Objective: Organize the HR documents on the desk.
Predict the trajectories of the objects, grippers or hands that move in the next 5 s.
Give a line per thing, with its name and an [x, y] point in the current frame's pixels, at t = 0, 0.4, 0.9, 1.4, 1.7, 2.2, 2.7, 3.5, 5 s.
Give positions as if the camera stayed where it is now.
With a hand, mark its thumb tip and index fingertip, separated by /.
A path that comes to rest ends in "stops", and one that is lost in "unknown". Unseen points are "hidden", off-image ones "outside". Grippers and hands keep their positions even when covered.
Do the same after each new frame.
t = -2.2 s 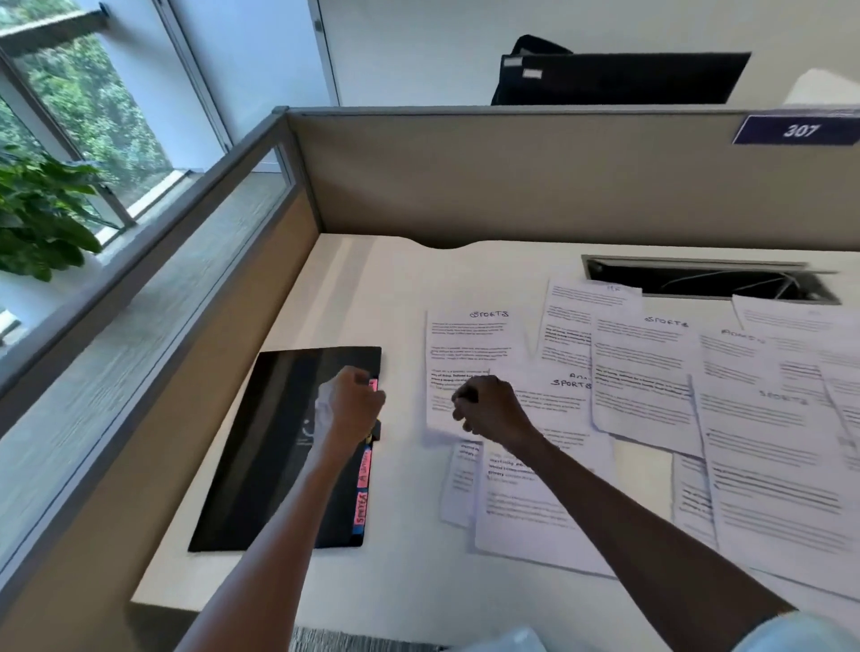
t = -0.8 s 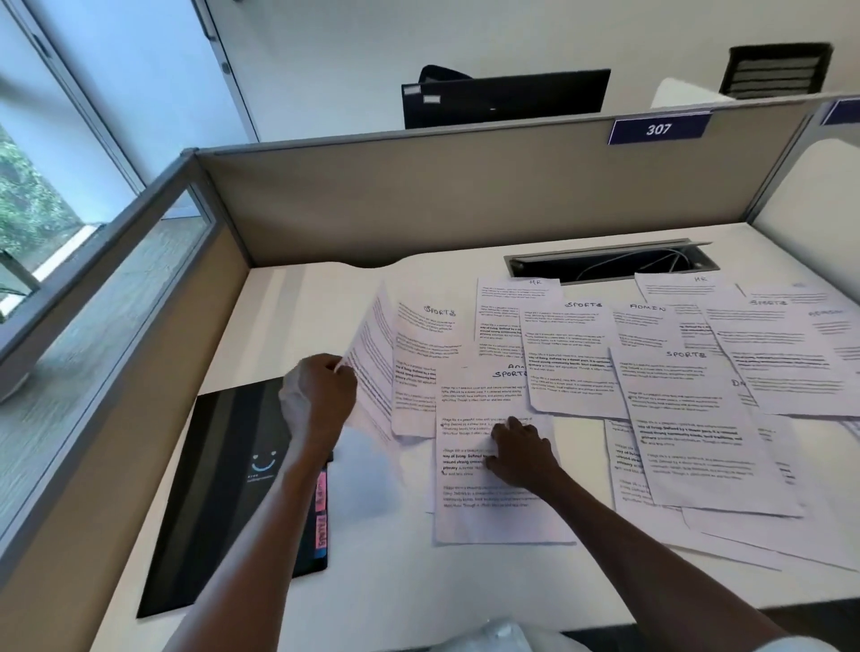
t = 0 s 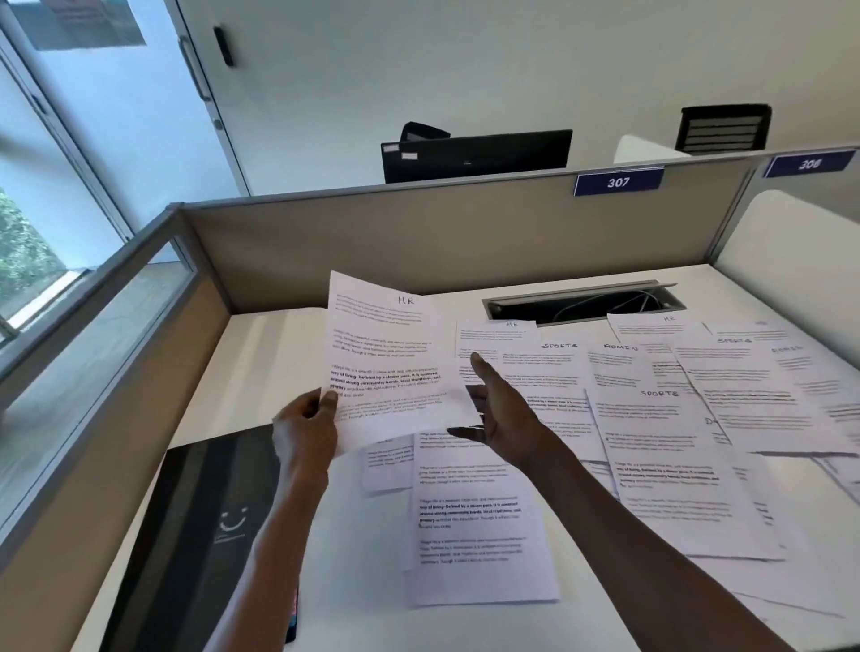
sheet marked HR: [390, 366] [442, 400] [465, 402] [458, 360] [458, 349] [451, 351] [412, 334] [412, 318] hidden
sheet marked HR: [494, 347] [494, 347] [494, 347] [512, 335] [511, 339] [500, 336] [492, 317] [499, 326] [530, 383]
left hand: [330, 392]/[334, 392] [394, 427]/[398, 423] [421, 390]/[424, 384] [419, 356]/[420, 353] [422, 346]/[424, 343] [413, 351]/[416, 346] [379, 341]/[384, 335] [415, 314]/[427, 310] [497, 372]/[496, 364]
right hand: [465, 364]/[448, 391] [488, 431]/[483, 425] [509, 405]/[511, 410] [526, 333]/[547, 334] [515, 338]/[545, 333] [525, 343]/[537, 335] [521, 297]/[529, 300] [512, 231]/[515, 243] [557, 372]/[561, 371]

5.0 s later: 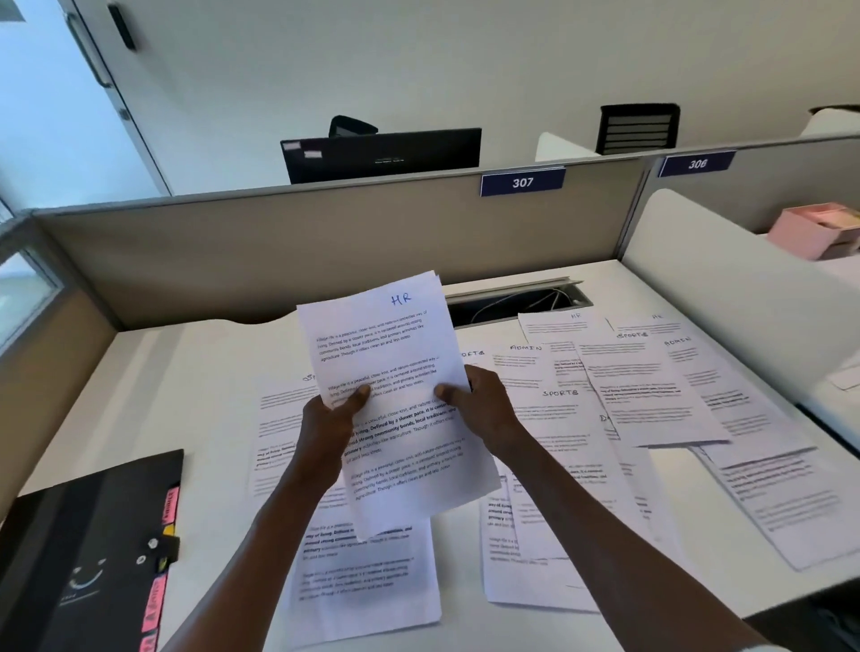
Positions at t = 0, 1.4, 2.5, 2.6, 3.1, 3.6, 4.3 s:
sheet marked HR: [398, 403] [469, 346] [399, 302] [395, 294] hidden hidden hidden
sheet marked HR: [562, 347] [559, 348] [548, 255] [532, 260] [484, 352] [448, 345] [411, 385]
left hand: [369, 391]/[370, 382] [451, 338]/[446, 334] [388, 307]/[384, 303] [386, 301]/[384, 299] [445, 326]/[453, 334] [425, 343]/[429, 349] [402, 391]/[386, 395]
right hand: [436, 386]/[442, 384] [567, 325]/[594, 313] [566, 216]/[585, 205] [559, 210]/[572, 199] [485, 257]/[495, 257] [494, 329]/[499, 306] [512, 463]/[518, 432]

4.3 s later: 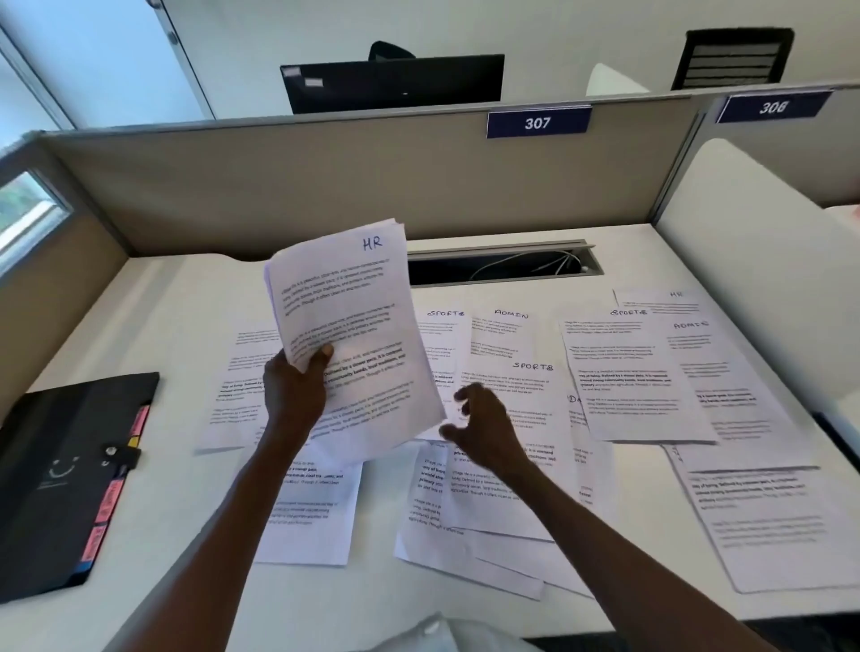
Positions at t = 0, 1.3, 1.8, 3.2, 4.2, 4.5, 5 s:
sheet marked HR: [356, 339] [275, 360] [261, 357] [250, 376] hidden hidden hidden
sheet marked HR: [427, 518] [495, 472] [456, 372] [428, 451] [368, 359] [405, 331] [417, 373]
left hand: [327, 344]/[315, 347] [239, 357]/[237, 353] [223, 352]/[221, 347] [210, 366]/[209, 361] [251, 329]/[309, 338] [348, 359]/[339, 351] [391, 393]/[372, 381]
right hand: [442, 432]/[459, 401] [444, 380]/[462, 385] [416, 325]/[429, 333] [445, 439]/[457, 433] [394, 372]/[406, 368] [433, 364]/[439, 352] [452, 404]/[456, 386]

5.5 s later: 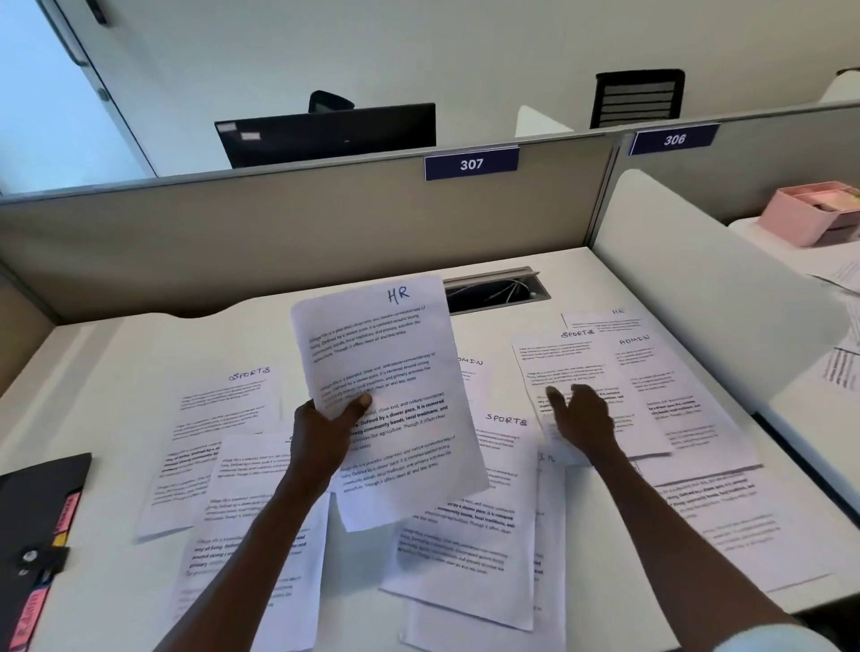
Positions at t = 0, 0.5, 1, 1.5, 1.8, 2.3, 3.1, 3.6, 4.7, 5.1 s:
sheet marked HR: [392, 399] [428, 371] [439, 355] [433, 352] [423, 350] [415, 339] [342, 337] hidden hidden hidden
sheet marked HR: [605, 321] [605, 321] [605, 321] [530, 314] [525, 312] [545, 294] [462, 305] [420, 390] [386, 379] [399, 379]
sheet marked HR: [739, 524] [739, 524] [739, 524] [739, 524] [739, 524] [739, 524] [739, 524] [739, 524] [739, 524] [647, 501]
sheet marked SPORTS: [589, 394] [546, 402] [540, 424] [540, 424] [540, 424] [540, 424] [540, 424] [540, 424] [518, 413] [503, 398]
sheet marked ADMIN: [679, 406] [647, 408] [604, 420] [604, 420] [604, 420] [604, 420] [604, 420] [604, 420] [615, 414] [574, 402]
left hand: [368, 399]/[356, 396] [406, 369]/[395, 367] [420, 351]/[410, 351] [416, 346]/[403, 349] [406, 348]/[395, 350] [399, 338]/[387, 342] [347, 331]/[341, 333] [362, 353]/[384, 363] [369, 407]/[350, 401] [382, 405]/[364, 398]
right hand: [551, 390]/[572, 395] [567, 376]/[595, 382] [572, 332]/[599, 331] [558, 330]/[584, 320] [555, 331]/[568, 326] [562, 284]/[569, 281] [482, 213]/[482, 206] [449, 305]/[459, 298] [552, 425]/[597, 427] [569, 423]/[596, 415]

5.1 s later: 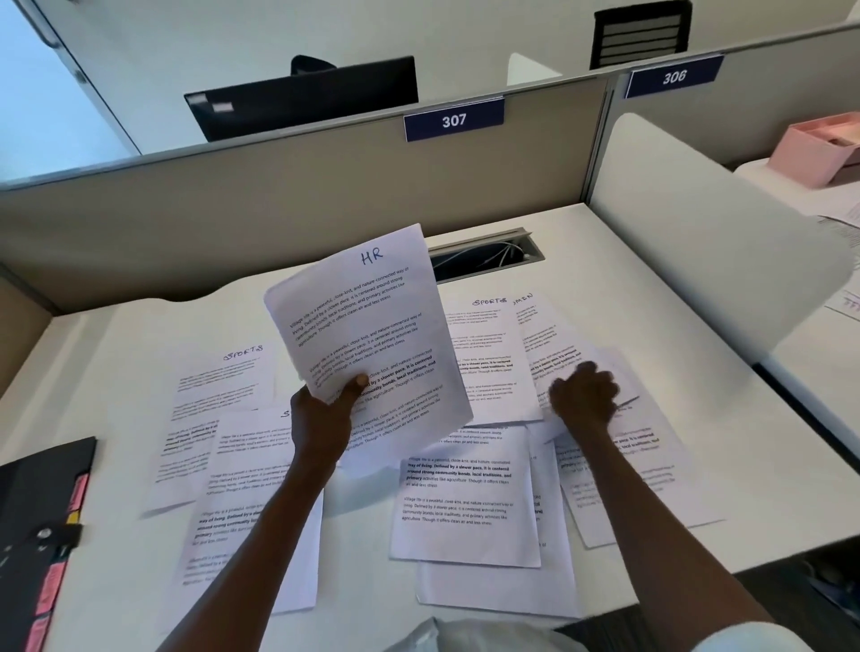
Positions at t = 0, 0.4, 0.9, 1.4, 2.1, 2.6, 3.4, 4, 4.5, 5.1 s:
sheet marked HR: [371, 347] [370, 345] [377, 343] [374, 347] [335, 373] hidden hidden hidden hidden hidden
sheet marked HR: [642, 457] [609, 460] [617, 413] [594, 304] [446, 316] [409, 363] [391, 354] [382, 372] stops
left hand: [363, 375]/[346, 370] [362, 374]/[342, 368] [367, 366]/[348, 362] [361, 361]/[345, 362] [344, 374]/[331, 372] [360, 394]/[363, 380] [365, 352]/[362, 346] [365, 373]/[345, 371] [357, 354]/[343, 342] [354, 359]/[329, 356]
right hand: [561, 384]/[588, 375] [618, 409]/[645, 397] [642, 358]/[641, 352] [629, 261]/[617, 252] [501, 255]/[491, 253] [469, 312]/[458, 314] [454, 327]/[456, 333] [433, 359]/[437, 350] [411, 361]/[423, 338] [419, 364]/[431, 344]

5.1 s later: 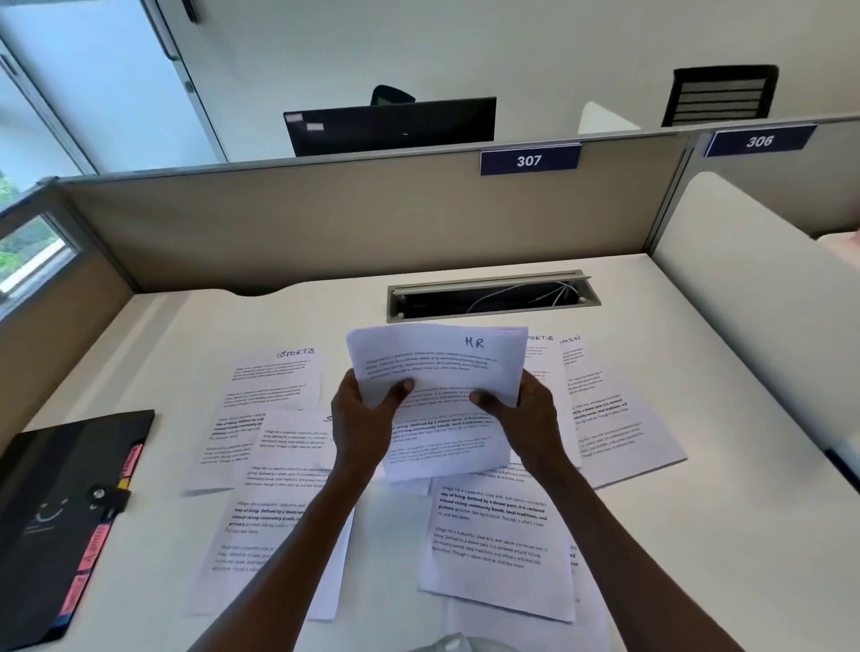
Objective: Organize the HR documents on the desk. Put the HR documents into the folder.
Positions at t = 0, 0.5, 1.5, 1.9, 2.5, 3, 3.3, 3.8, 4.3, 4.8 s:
black folder with pink tabs: [60, 522] [60, 522] [60, 522] [60, 522] [60, 522] [60, 522] [60, 522] [45, 532] [9, 533] outside
sheet marked HR: [441, 398] [435, 395] [451, 397] [439, 384] [312, 442] [250, 458] [221, 461] [200, 452] [190, 456] [150, 458]
left hand: [412, 380]/[387, 372] [401, 407]/[382, 397] [417, 419]/[398, 402] [405, 405]/[390, 388] [272, 449]/[279, 442] [69, 521]/[28, 515] [93, 542]/[46, 511] [67, 569]/[22, 522] outside/[0, 520] outside
right hand: [473, 395]/[486, 377] [468, 410]/[477, 396] [483, 416]/[493, 403] [480, 405]/[495, 385] [356, 433]/[364, 428] [285, 452]/[296, 441] [257, 453]/[268, 443] [235, 445]/[249, 436] [225, 446]/[239, 439] [187, 448]/[200, 441]

